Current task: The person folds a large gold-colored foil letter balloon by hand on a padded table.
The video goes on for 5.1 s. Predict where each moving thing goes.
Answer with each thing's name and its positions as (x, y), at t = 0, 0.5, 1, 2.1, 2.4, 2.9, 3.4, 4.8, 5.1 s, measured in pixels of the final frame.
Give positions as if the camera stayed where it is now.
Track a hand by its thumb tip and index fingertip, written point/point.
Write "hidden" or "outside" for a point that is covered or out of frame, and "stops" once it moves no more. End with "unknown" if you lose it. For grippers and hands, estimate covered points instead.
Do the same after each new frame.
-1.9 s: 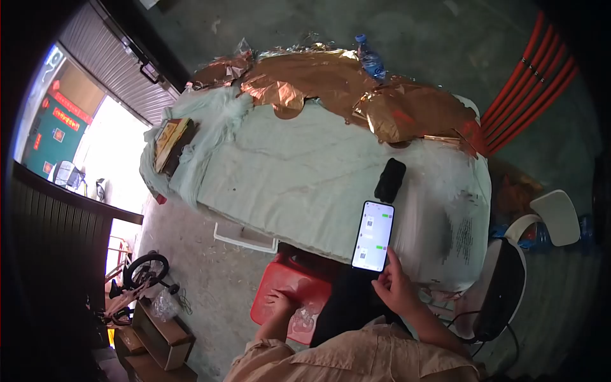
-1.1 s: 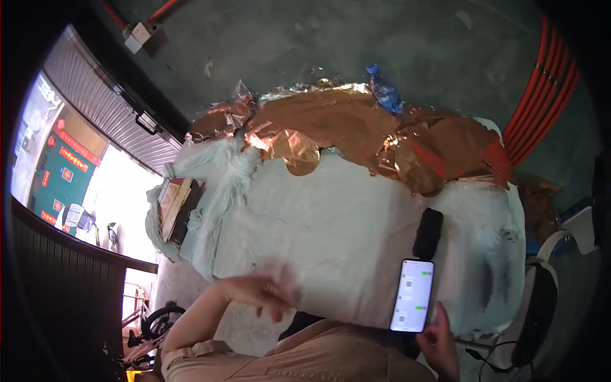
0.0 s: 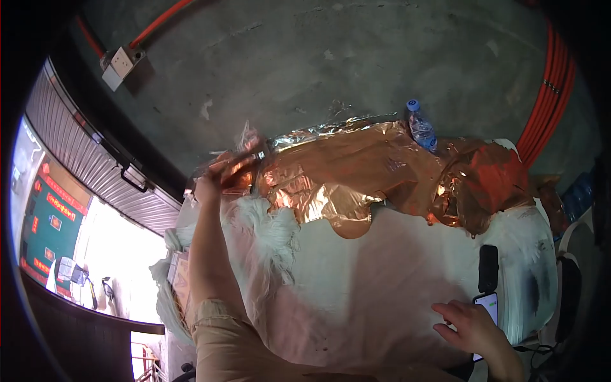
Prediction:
stack of gold foil letter balloons: (237, 170) (253, 115) (410, 241) (430, 260) (443, 267) (454, 287) (457, 299) (454, 265) (430, 294)
clear plastic packaging bag: (240, 163) (247, 109) (408, 220) (431, 232) (439, 240) (454, 249) (461, 256) (451, 246) (432, 281)
left hand: (215, 173)/(214, 175) (212, 134)/(212, 133) (418, 325)/(431, 306) (375, 222)/(356, 190) (422, 231)/(405, 217) (491, 246)/(476, 247) (493, 258)/(476, 257) (430, 234)/(430, 234) (453, 270)/(449, 270)
right hand: (436, 330)/(437, 310) (429, 319)/(429, 290) (438, 233)/(437, 224) (487, 226)/(479, 217) (488, 230)/(479, 224) (511, 236)/(489, 239) (496, 227)/(483, 230) (507, 230)/(516, 240) (465, 281)/(458, 272)

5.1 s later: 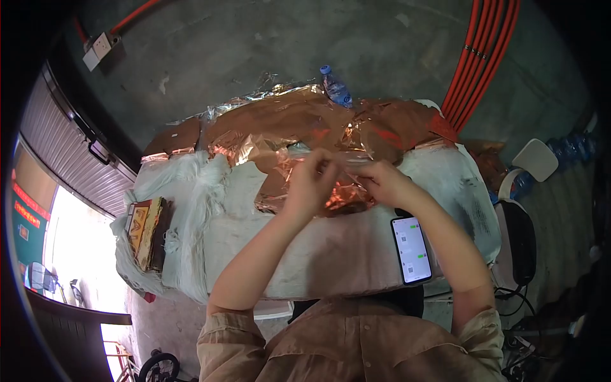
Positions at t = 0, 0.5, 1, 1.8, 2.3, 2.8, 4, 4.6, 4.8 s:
stack of gold foil letter balloons: (325, 189) (311, 193) (310, 188) (301, 175) (321, 193) (325, 203) (335, 200) stops
clear plastic packaging bag: (327, 181) (311, 187) (308, 179) (296, 166) (165, 165) (252, 360) hidden hidden hidden
stack of clear plastic bags: (460, 199) (460, 199) (460, 199) (460, 199) (460, 199) (460, 199) (460, 199) (460, 199) (469, 215)
left hand: (340, 166)/(338, 168) (270, 166)/(261, 170) (271, 163)/(268, 152) (232, 148)/(237, 145) (104, 176)/(108, 175) (229, 337)/(228, 336) (314, 326)/(312, 326) (394, 259)/(402, 217) (395, 259)/(403, 216)
right hand: (356, 177)/(348, 171) (357, 197)/(362, 192) (350, 187)/(354, 171) (348, 181)/(342, 165) (359, 185)/(354, 181) (354, 195)/(356, 165) (455, 273)/(455, 240) (455, 270)/(453, 241) (452, 264)/(452, 240)

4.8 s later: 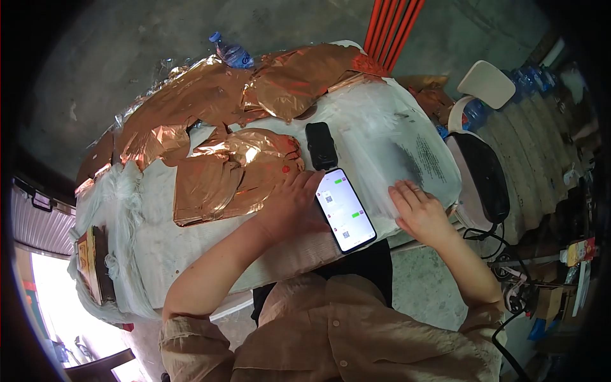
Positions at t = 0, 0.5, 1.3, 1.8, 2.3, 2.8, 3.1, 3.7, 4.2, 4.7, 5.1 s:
stack of gold foil letter balloons: (234, 175) (234, 175) (234, 175) (234, 175) (227, 180) (198, 195) (190, 199) (188, 199) (178, 198) (181, 195) (179, 199)
smartphone: (345, 210) (345, 209) (388, 190) hidden hidden hidden hidden hidden hidden hidden hidden
stack of clear plastic bags: (399, 155) (392, 154) (392, 149) (379, 150) stops
left hand: (324, 226)/(321, 172) (323, 226)/(320, 172) (384, 207)/(359, 181) (229, 207)/(220, 183) (225, 191)/(215, 154) (135, 202)/(139, 199) (149, 238)/(143, 189) (142, 207)/(143, 188) (134, 207)/(143, 190) (134, 220)/(139, 185) (129, 233)/(129, 197)
right hand: (402, 217)/(394, 189) (414, 183)/(408, 166) (412, 194)/(407, 176) (389, 228)/(392, 193) (253, 178)/(252, 145) (253, 184)/(256, 150) (244, 179)/(244, 140) (177, 220)/(164, 179) (174, 224)/(159, 184) (173, 198)/(170, 188) (167, 184)/(166, 181)

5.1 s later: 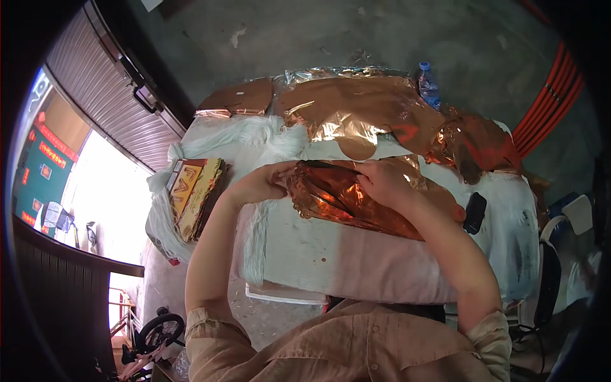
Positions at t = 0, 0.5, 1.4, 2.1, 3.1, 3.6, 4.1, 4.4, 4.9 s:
stack of gold foil letter balloons: (368, 198) (376, 199) (382, 190) (412, 152) (394, 179) (385, 209) (385, 213) stops
left hand: (285, 196)/(304, 162) (319, 174)/(322, 162) (320, 153)/(319, 143) (364, 161)/(346, 144) (324, 145)/(321, 147) (329, 201)/(324, 187) (326, 208)/(318, 186) (323, 188)/(318, 184) (323, 191)/(320, 191)
right hand: (360, 177)/(357, 173) (362, 182)/(363, 180) (403, 149)/(402, 145) (442, 117)/(439, 116) (449, 152)/(447, 151) (432, 189)/(428, 176) (435, 185)/(441, 182) (406, 177)/(407, 188) (425, 207)/(428, 191)

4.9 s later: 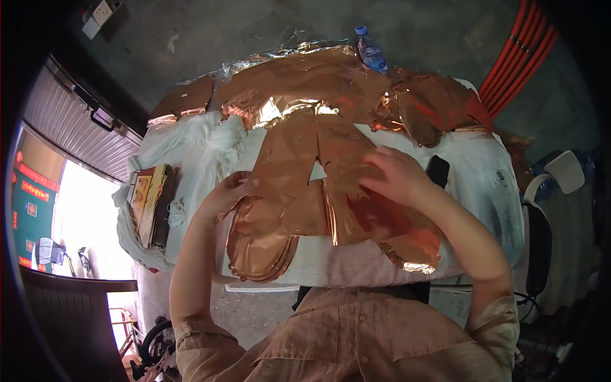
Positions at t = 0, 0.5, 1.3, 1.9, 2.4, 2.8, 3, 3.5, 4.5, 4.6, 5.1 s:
stack of gold foil letter balloons: (327, 191) (322, 194) (311, 201) (322, 190) (327, 192) (327, 193) (326, 189) (326, 190) (326, 192) (322, 192) (236, 151)
left hand: (254, 178)/(256, 179) (259, 196)/(255, 177) (235, 162)/(254, 167) (261, 182)/(260, 183) (267, 183)/(262, 185) (266, 188)/(266, 189) (264, 185)/(266, 181) (266, 187)/(264, 183) (259, 202)/(265, 194) (253, 201)/(259, 191) (154, 145)/(160, 135)
right hand: (363, 179)/(366, 162) (392, 186)/(395, 181) (258, 195)/(241, 147) (340, 216)/(333, 182) (369, 166)/(377, 155) (367, 173)/(379, 158) (368, 176)/(381, 156) (365, 170)/(381, 154) (372, 181)/(374, 166) (372, 181)/(368, 166) (303, 145)/(292, 118)

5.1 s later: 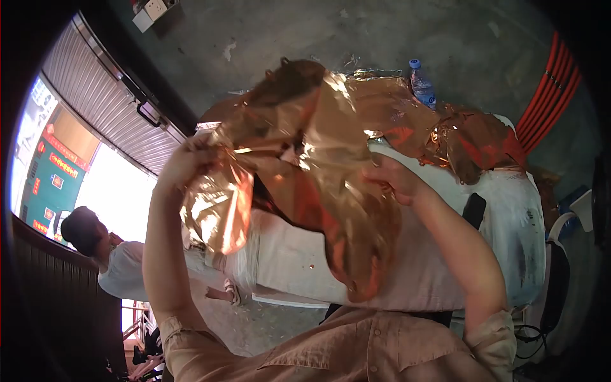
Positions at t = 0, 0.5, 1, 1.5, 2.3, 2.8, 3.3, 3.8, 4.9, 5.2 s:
stack of gold foil letter balloons: (301, 172) (230, 108) (231, 108) (241, 126) (234, 124) stops
single gold foil letter balloon: hidden hidden hidden hidden hidden (264, 126) (268, 130) (356, 218) (352, 239) (360, 243)
bundle of white strings: (243, 263) (243, 263) (243, 263) (243, 263) (243, 263) (243, 263) (243, 263) (243, 263) (259, 205) (300, 192)
left hand: (219, 153)/(225, 145) (183, 105)/(187, 98) (188, 105)/(192, 99) (196, 123)/(197, 118) (200, 118)/(193, 105) (265, 147)/(272, 134) (257, 142)/(256, 134) (353, 251)/(354, 232) (265, 214)/(262, 200) (318, 228)/(313, 214)
right hand: (365, 176)/(354, 147) (321, 184)/(319, 170) (329, 200)/(326, 186) (330, 203)/(325, 188) (330, 203)/(325, 190) (342, 158)/(352, 134) (343, 153)/(352, 132) (391, 198)/(388, 158) (329, 230)/(324, 210) (319, 197)/(315, 189)

